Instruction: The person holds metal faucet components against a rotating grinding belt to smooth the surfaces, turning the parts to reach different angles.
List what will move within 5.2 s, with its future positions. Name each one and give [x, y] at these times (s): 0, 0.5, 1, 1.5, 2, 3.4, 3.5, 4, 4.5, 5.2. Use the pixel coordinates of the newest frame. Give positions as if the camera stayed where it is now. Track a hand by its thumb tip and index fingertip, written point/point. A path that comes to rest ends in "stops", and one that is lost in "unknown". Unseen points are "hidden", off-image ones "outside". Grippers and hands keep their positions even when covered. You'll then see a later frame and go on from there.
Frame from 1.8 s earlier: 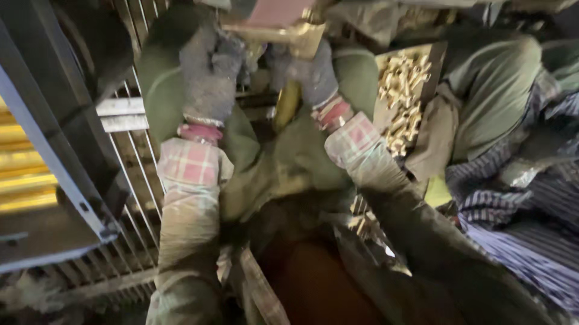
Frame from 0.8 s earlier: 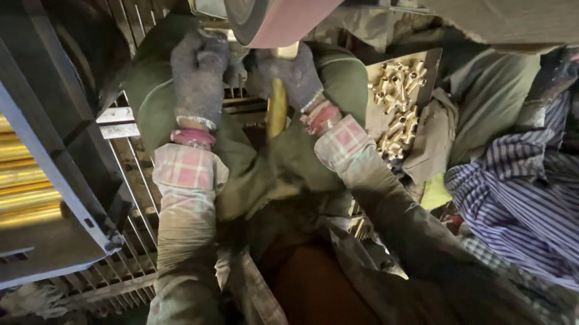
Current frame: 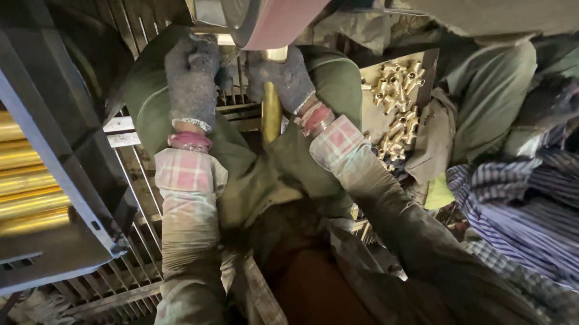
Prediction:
brass faucet body with angled spout: [274, 56] [275, 59] [287, 112] [308, 122] [289, 40] [293, 75] [284, 68] [272, 49] [274, 53] [292, 97]
left hand: [206, 52]/[190, 36] [208, 61]/[190, 47] [232, 113]/[237, 77] [237, 130]/[248, 97] [231, 45]/[219, 33] [261, 112]/[238, 70] [259, 93]/[230, 62] [259, 63]/[232, 56] [215, 52]/[193, 31] [283, 146]/[255, 120]
right hand: [258, 68]/[256, 56] [258, 74]/[259, 62] [276, 127]/[291, 87] [291, 126]/[299, 96] [277, 54]/[280, 31] [290, 90]/[290, 64] [282, 87]/[283, 57] [262, 64]/[264, 52] [253, 69]/[257, 57] [300, 93]/[290, 75]

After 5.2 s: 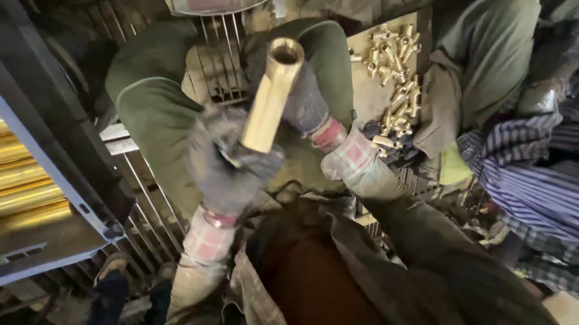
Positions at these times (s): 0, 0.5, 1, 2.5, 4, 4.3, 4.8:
brass faucet body with angled spout: [276, 88] [316, 112] [239, 146] hidden hidden hidden hidden
brass faucet body with angled spout: hidden hidden hidden hidden [49, 117] [198, 140] [261, 133]
left hand: [266, 142]/[233, 119] [318, 200]/[286, 172] [221, 224]/[164, 198] unknown
right hand: [287, 83]/[275, 65] [310, 71]/[310, 45] [239, 158]/[241, 82] [254, 115]/[248, 97] [210, 171]/[185, 125] [228, 191]/[203, 128] [270, 173]/[245, 140]

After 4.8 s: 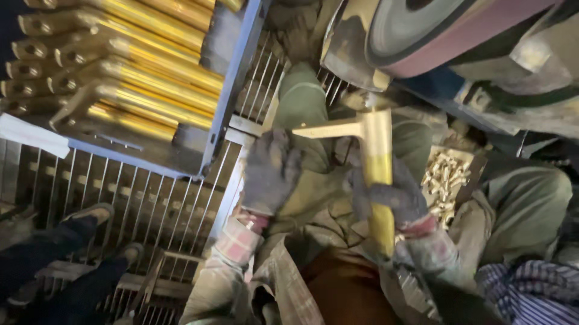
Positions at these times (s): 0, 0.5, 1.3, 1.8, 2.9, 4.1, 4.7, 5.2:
brass faucet body with angled spout: [376, 162] [399, 175] [416, 168] [421, 135] [421, 131] [418, 166] [428, 165] [411, 132]
left hand: [296, 149]/[280, 128] [287, 141]/[284, 117] [364, 110]/[367, 98] [358, 79]/[359, 68] [351, 78]/[347, 72] [359, 124]/[366, 107] [361, 105]/[375, 97] [343, 76]/[330, 63]
right hand: [371, 194]/[355, 163] [407, 212]/[375, 180] [431, 182]/[402, 164] [449, 125]/[416, 123] [448, 107]/[408, 105] [394, 211]/[401, 166] [425, 211]/[412, 167] [441, 113]/[400, 106]

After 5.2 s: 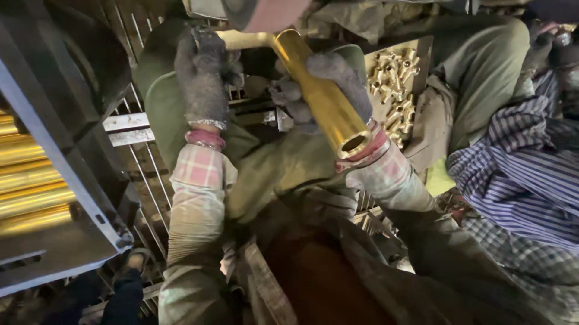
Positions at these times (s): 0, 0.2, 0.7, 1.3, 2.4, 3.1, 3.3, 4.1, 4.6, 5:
brass faucet body with angled spout: [310, 79] [318, 75] [295, 79] [296, 79] [313, 123] [299, 59] [296, 67] [302, 64] [285, 89] [309, 125]
left hand: [211, 43]/[194, 28] [219, 41]/[198, 22] [197, 53]/[178, 35] [197, 54]/[181, 37] [234, 126]/[228, 104] [195, 39]/[182, 22] [196, 45]/[186, 26] [201, 42]/[183, 30] [190, 65]/[176, 40] [227, 125]/[214, 109]
right hand: [317, 57]/[277, 62] [309, 52]/[270, 63] [306, 53]/[274, 72] [303, 57]/[271, 68] [331, 184]/[314, 131] [303, 43]/[269, 41] [299, 40]/[266, 39] [298, 35]/[262, 32] [308, 119]/[276, 93] [324, 192]/[311, 122]

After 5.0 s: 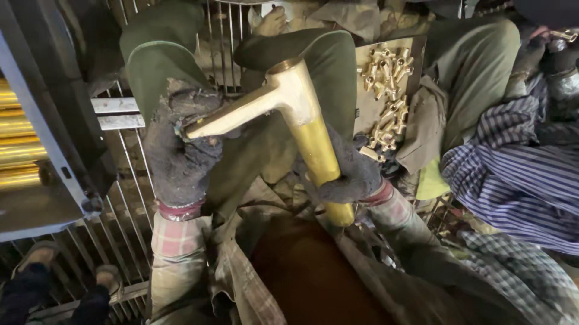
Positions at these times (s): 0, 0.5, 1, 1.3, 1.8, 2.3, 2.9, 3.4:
brass faucet body with angled spout: [306, 126] [309, 123] [320, 63] [314, 60] [308, 63] [317, 100] [279, 109] [260, 93]
left hand: [221, 125]/[207, 108] [198, 98]/[221, 86] [232, 19]/[221, 5] [222, 19]/[210, 7] [214, 22]/[195, 17] [230, 113]/[235, 77] [253, 127]/[246, 98] [232, 113]/[228, 87]
right hand: [319, 195]/[308, 123] [322, 187]/[302, 136] [332, 61]/[307, 60] [332, 61]/[294, 60] [324, 82]/[290, 74] [310, 143]/[313, 110] [308, 133]/[306, 92] unknown

